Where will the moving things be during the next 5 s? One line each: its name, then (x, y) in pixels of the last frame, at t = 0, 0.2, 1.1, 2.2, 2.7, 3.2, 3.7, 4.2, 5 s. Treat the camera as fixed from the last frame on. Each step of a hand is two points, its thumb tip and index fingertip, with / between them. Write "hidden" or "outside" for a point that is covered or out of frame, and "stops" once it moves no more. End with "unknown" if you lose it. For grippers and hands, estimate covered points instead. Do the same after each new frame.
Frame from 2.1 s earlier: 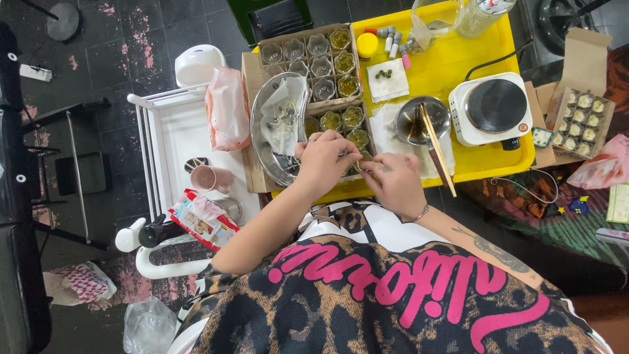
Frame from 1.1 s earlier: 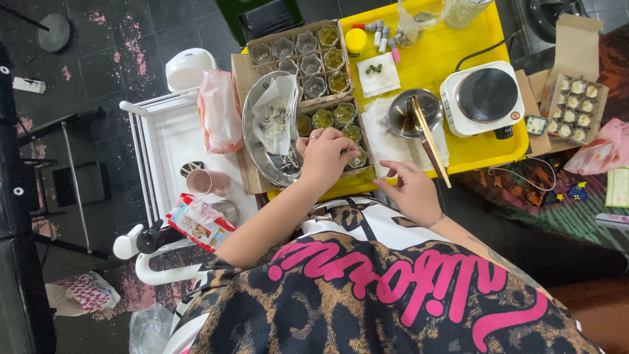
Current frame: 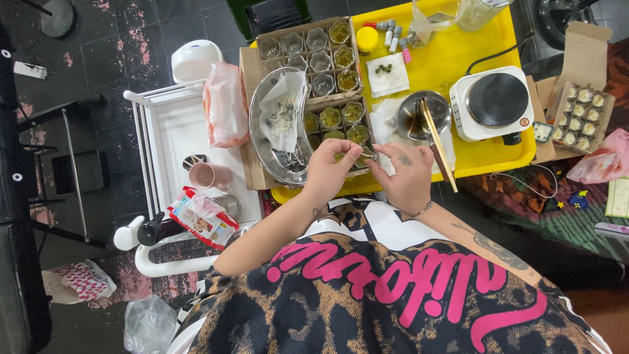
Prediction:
right hand: (369, 164)/(375, 149) (372, 161)/(377, 151) (366, 170)/(370, 160) (369, 173)/(373, 164) (368, 173)/(373, 164) (382, 178)/(384, 161) (389, 178)/(389, 168) stops

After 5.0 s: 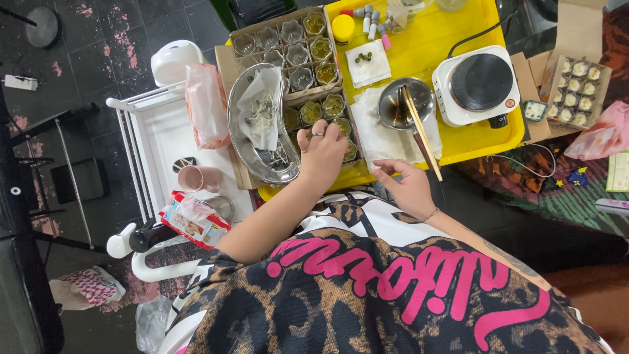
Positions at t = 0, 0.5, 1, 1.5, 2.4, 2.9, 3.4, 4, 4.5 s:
left hand: (345, 150)/(340, 147) (344, 148)/(342, 147) (344, 149)/(342, 147) (347, 150)/(343, 148) (352, 147)/(342, 149) (317, 137)/(312, 139) (272, 115)/(269, 112) (270, 104)/(275, 105) (283, 121)/(282, 118)

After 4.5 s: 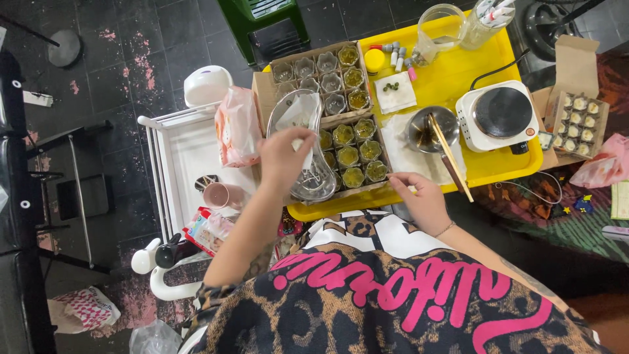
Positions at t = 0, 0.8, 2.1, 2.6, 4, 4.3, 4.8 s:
short white candle wick with metal tab: hidden (365, 175) (362, 182) (339, 143) hidden hidden hidden
left hand: (313, 138)/(311, 136) (356, 182)/(357, 176) (351, 185)/(351, 184) (333, 144)/(330, 144) (325, 131)/(328, 131) stops
right hand: (393, 182)/(391, 178) (368, 180)/(367, 169) (366, 188)/(366, 180) (382, 191)/(378, 172) (385, 197)/(382, 184) stops

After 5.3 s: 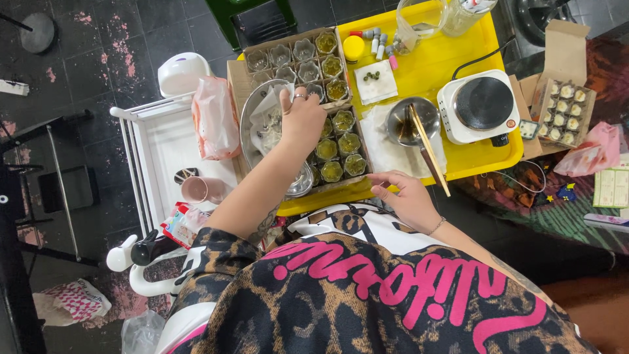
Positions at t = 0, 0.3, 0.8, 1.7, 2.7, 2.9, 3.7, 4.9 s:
left hand: (309, 120)/(313, 121) (309, 119)/(312, 121) (310, 124)/(314, 123) (283, 137)/(279, 129) (271, 128)/(271, 125) (272, 129)/(271, 125) (273, 124)/(268, 122) (278, 142)/(275, 139)
right hand: (374, 191)/(370, 178) (373, 190)/(369, 178) (372, 191)/(369, 178) (366, 192)/(361, 180) (371, 190)/(364, 185) (371, 190)/(364, 184) (371, 190)/(364, 186) (356, 179)/(351, 166)

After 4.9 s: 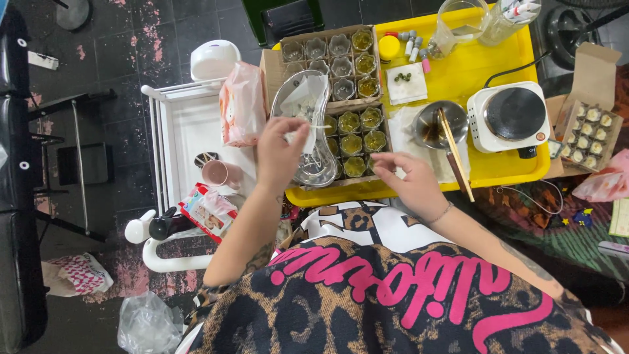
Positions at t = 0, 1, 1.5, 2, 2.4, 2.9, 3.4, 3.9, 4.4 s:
short white candle wick with metal tab: (320, 127) (355, 149) (358, 141) hidden hidden hidden hidden hidden hidden
left hand: (306, 128)/(303, 125) (334, 155)/(331, 141) (310, 163)/(308, 154) stops
right hand: (378, 172)/(374, 160) (365, 153)/(368, 148) (361, 143)/(364, 141) (364, 139)/(365, 138) stops

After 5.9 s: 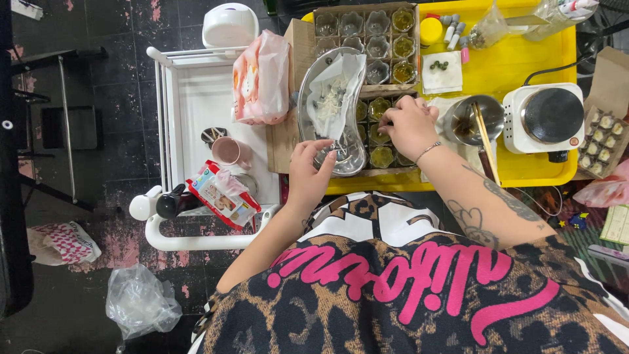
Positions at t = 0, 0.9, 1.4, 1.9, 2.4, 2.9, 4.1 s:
left hand: (333, 155)/(331, 144) (334, 155)/(331, 145) (334, 156)/(332, 145) (313, 126)/(311, 114) (299, 106)/(302, 104) (303, 105)/(306, 104) (355, 133)/(355, 128)
right hand: (381, 132)/(383, 129) (382, 131)/(380, 129) (385, 130)/(382, 126) (393, 133)/(391, 129) (401, 165)/(399, 160) (400, 168)/(396, 163) (382, 152)/(373, 141)

